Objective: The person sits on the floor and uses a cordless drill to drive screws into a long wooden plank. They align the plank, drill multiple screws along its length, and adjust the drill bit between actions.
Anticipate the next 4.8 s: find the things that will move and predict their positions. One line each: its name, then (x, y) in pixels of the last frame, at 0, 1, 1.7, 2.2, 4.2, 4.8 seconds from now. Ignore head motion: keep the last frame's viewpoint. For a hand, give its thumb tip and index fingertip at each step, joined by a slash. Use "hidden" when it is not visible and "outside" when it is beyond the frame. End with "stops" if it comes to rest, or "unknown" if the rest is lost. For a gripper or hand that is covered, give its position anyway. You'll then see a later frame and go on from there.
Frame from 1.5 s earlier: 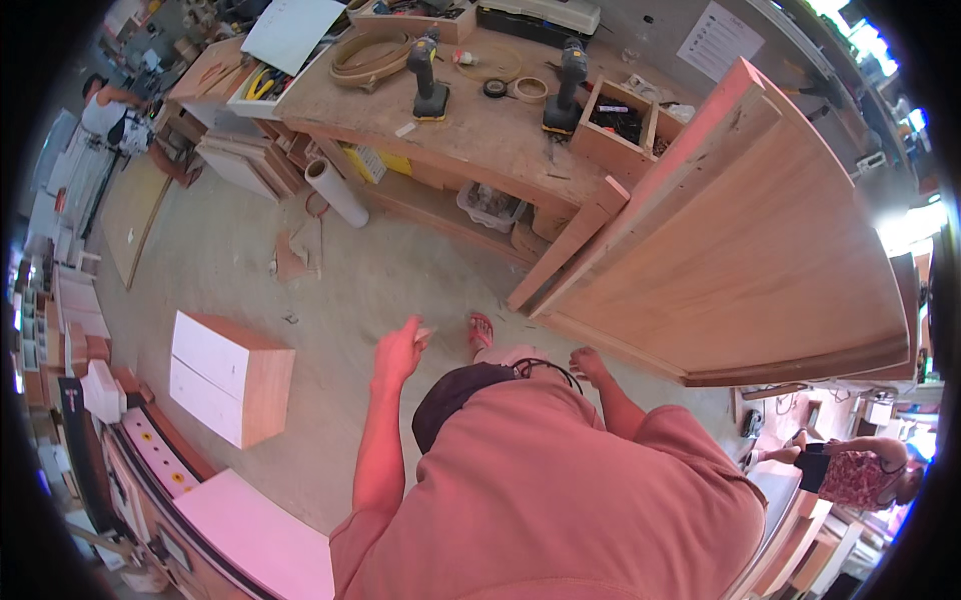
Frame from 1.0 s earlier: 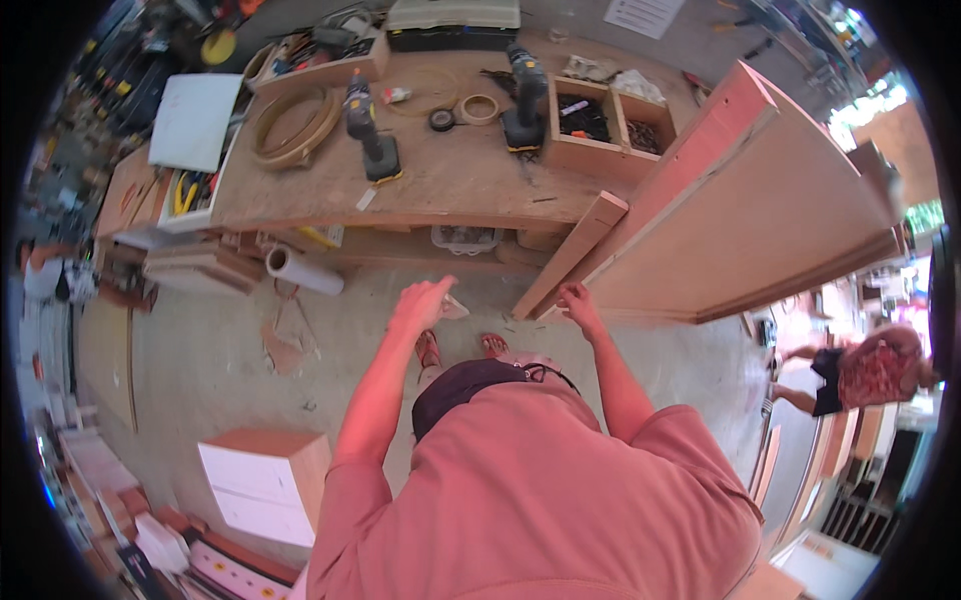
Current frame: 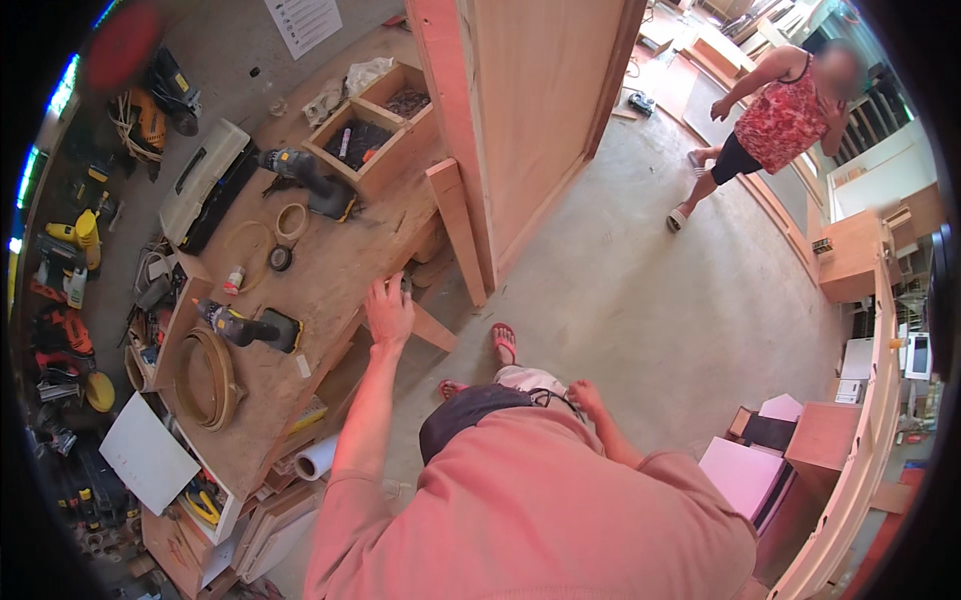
long wooden plank: (459, 231) (464, 269) (451, 359) (436, 386) (615, 291) (571, 300)
gray and yellow cordless drill: (248, 327) (248, 327) (248, 327) (248, 327) (414, 438) (498, 379)
left hand: (406, 295)/(398, 274) (415, 279)/(424, 261) (427, 402)/(431, 386) (383, 449)/(384, 438) (402, 422)/(391, 419) (496, 378)/(490, 379)
right hand: (570, 386)/(568, 386) (570, 328)/(569, 329) (458, 349)/(464, 362) (443, 375)/(440, 379) (600, 317)/(603, 312) (561, 314)/(566, 312)

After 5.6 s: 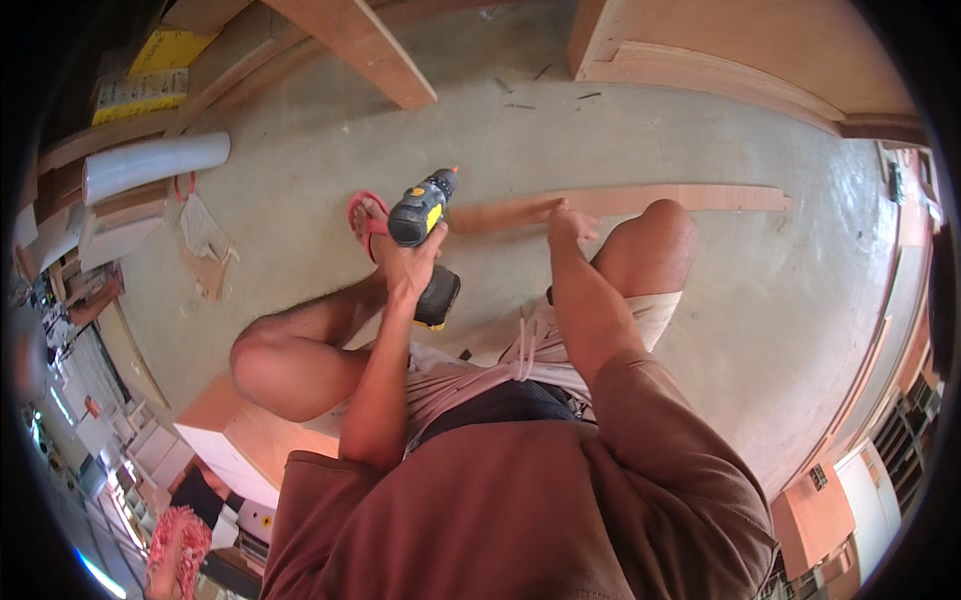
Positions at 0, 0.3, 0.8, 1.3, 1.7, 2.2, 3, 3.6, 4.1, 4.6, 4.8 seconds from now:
long wooden plank: (604, 201) (585, 194) (600, 199) (604, 197) (606, 196) (587, 189) (593, 191) (600, 190) (597, 187) (607, 191) (606, 191)
gray and yellow cordless drill: (422, 228) (415, 269) (422, 266) (431, 262) (442, 255) (404, 247) (428, 239) (446, 248) (444, 249) (444, 244) (447, 242)
left hand: (437, 228)/(426, 225) (436, 262)/(430, 262) (441, 265)/(430, 263) (449, 263)/(439, 261) (457, 264)/(434, 235) (422, 242)/(412, 239) (447, 240)/(434, 235) (461, 258)/(438, 222) (463, 255)/(441, 222) (459, 249)/(449, 250) (462, 248)/(450, 249)
right hand: (559, 199)/(598, 225) (546, 188)/(592, 207) (570, 203)/(575, 221) (576, 207)/(567, 220) (556, 205)/(572, 220) (535, 185)/(563, 208) (546, 193)/(570, 205) (560, 186)/(563, 207) (561, 199)/(566, 205) (541, 188)/(567, 205) (542, 183)/(570, 205)

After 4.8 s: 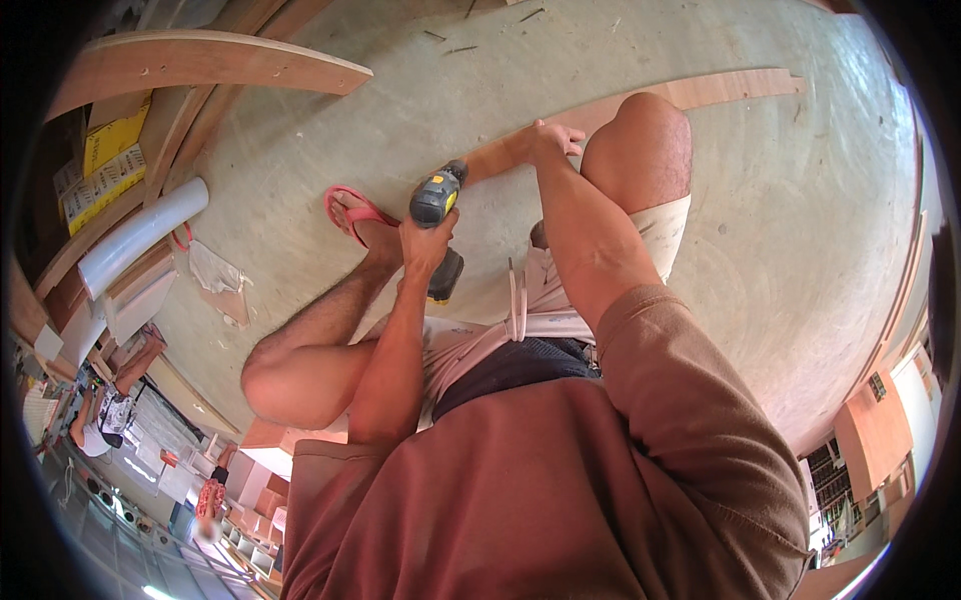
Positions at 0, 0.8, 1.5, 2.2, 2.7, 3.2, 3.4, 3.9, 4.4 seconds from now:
gray and yellow cordless drill: (435, 207) (431, 198) (430, 197) (409, 204) (498, 195) (510, 195) stops
left hand: (454, 209)/(445, 213) (445, 205)/(430, 197) (449, 203)/(437, 209) (439, 198)/(427, 198) (504, 212)/(483, 164) (510, 209)/(495, 160) stops
right hand: (534, 120)/(569, 137) (530, 125)/(571, 141) (522, 130)/(556, 141) (519, 122)/(558, 136) (661, 45)/(693, 42) (650, 98)/(708, 78) (651, 105)/(712, 84) (653, 116)/(712, 93) (649, 117)/(709, 94)

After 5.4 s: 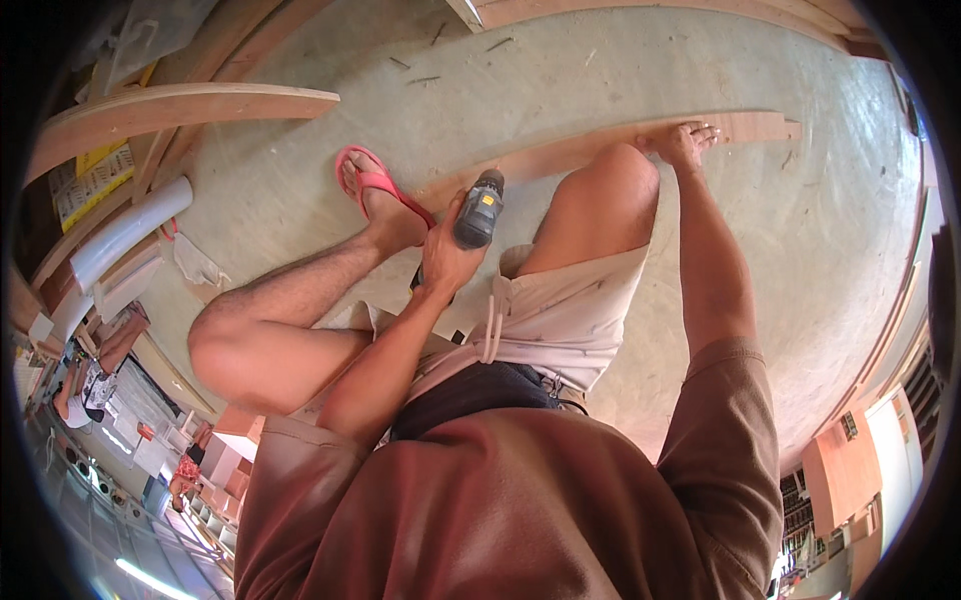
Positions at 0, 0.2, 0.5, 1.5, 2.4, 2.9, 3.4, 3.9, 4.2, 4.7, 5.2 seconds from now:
gray and yellow cordless drill: (476, 217) (476, 218) (474, 208) (470, 202) (524, 189) (542, 190) (539, 185) (544, 167) (543, 164) (537, 176) (565, 159)
left hand: (486, 232)/(463, 189) (485, 235)/(463, 191) (484, 220)/(464, 176) (482, 218)/(460, 177) (526, 207)/(526, 147) (536, 207)/(540, 148) (537, 200)/(540, 146) (548, 186)/(548, 135) (548, 186)/(545, 133) (541, 196)/(540, 139) (571, 181)/(572, 120)

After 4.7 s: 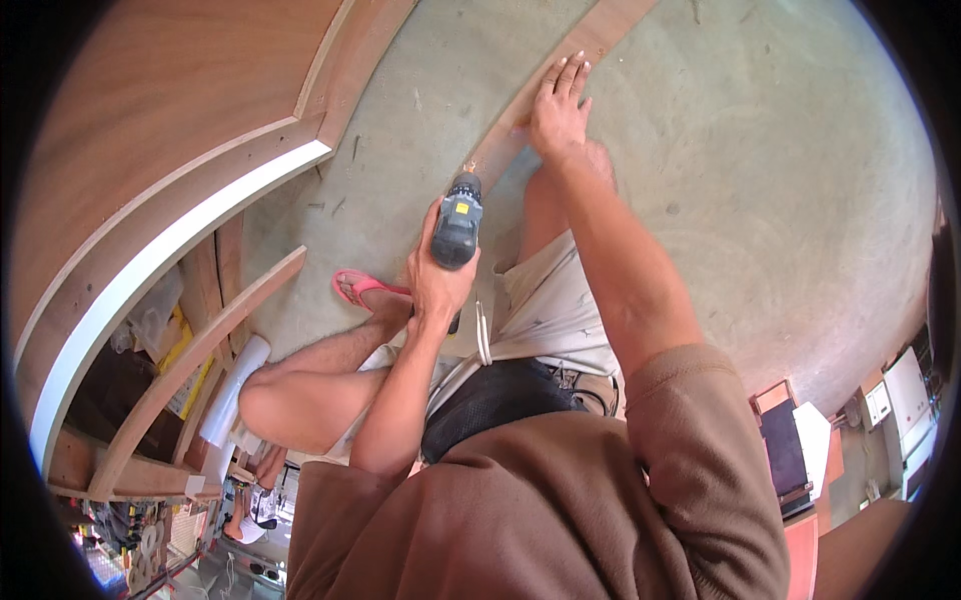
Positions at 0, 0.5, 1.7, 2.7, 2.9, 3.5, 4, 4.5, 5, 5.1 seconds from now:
long wooden plank: (488, 157) (488, 157) (488, 157) (488, 157) (488, 157) (488, 157) (488, 157) (554, 90) (576, 95) (575, 94)
gray and yellow cordless drill: (456, 229) (457, 211) (530, 138) (507, 110) (505, 93) (498, 110) (487, 123) (431, 159) (433, 170) (436, 169)
left hand: (471, 243)/(439, 198) (475, 223)/(438, 175) (536, 157)/(514, 96) (528, 127)/(503, 97) (524, 109)/(503, 107) (526, 123)/(501, 117) (511, 143)/(471, 85) (457, 174)/(412, 126) (459, 186)/(418, 142) (461, 184)/(420, 139)
right hand: (520, 123)/(563, 59) (568, 54)/(614, 10) (598, 24)/outside (601, 19)/outside (600, 23)/outside (606, 18)/outside outside outside/(661, 5) (652, 2)/(664, 13) (645, 1)/(665, 15)

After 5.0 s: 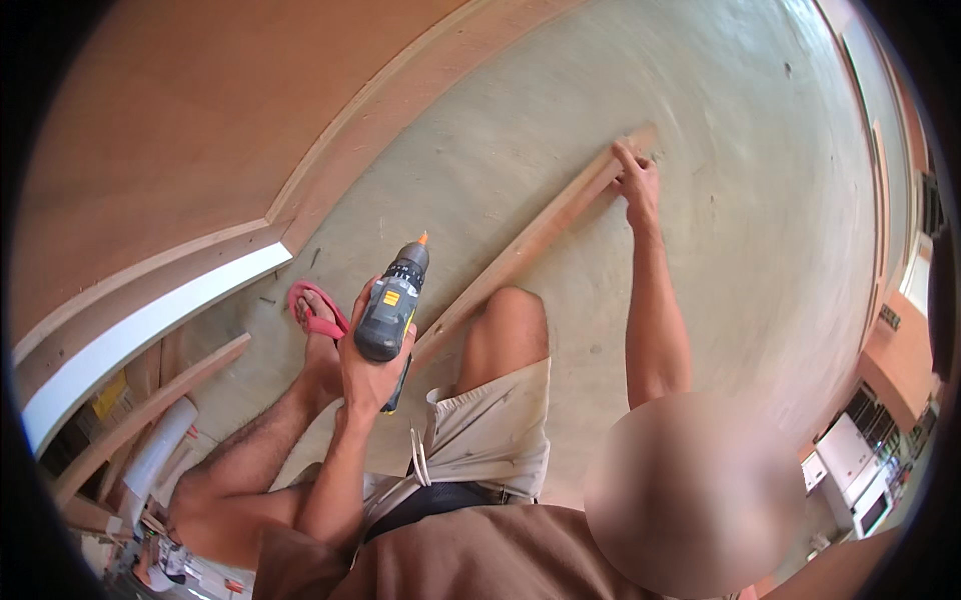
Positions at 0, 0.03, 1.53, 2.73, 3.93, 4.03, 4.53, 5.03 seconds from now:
gray and yellow cordless drill: (387, 312) (390, 312) (555, 160) (611, 145) (472, 110) (454, 124) (462, 128) (462, 128)
left hand: (409, 331)/(376, 282) (411, 329)/(379, 280) (568, 183)/(549, 179) (611, 169)/(589, 164) (490, 142)/(483, 96) (477, 147)/(470, 107) (414, 253)/(398, 218) (418, 359)/(406, 334)
right hand: (616, 146)/(623, 154) (609, 145)/(624, 155) (596, 161)/(634, 169) (603, 166)/(640, 173) (601, 166)/(638, 170) (598, 163)/(633, 168) (595, 158)/(621, 156) (541, 310)/(599, 288)

